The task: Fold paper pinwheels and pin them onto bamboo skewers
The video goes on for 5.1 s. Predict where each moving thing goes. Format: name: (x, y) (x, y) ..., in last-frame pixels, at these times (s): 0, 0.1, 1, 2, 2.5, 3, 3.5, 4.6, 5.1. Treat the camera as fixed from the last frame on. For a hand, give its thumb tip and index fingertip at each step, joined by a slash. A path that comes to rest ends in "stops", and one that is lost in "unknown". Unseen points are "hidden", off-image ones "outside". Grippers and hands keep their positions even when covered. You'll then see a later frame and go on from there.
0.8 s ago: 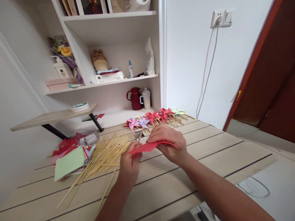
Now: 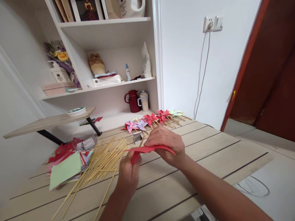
red paper pinwheel: (151, 149) (148, 150) (149, 151) (149, 150) (149, 149) (147, 151) (148, 150) (150, 146) (143, 151)
bamboo skewer: (140, 145) (136, 144) (139, 147) (140, 146) (138, 146) (135, 145) (140, 144) (142, 143) (132, 145)
left hand: (139, 152)/(138, 164) (139, 149)/(140, 158) (141, 152)/(141, 162) (139, 154)/(139, 168) (138, 151)/(141, 160) (136, 147)/(137, 154) (139, 150)/(142, 154) (139, 150)/(140, 162) (134, 147)/(135, 143)
right hand: (150, 146)/(143, 146) (150, 147)/(143, 147) (151, 147)/(142, 147) (151, 147)/(145, 148) (151, 146)/(145, 147) (148, 147)/(143, 147) (150, 145)/(144, 145) (150, 144)/(146, 145) (143, 147)/(144, 147)

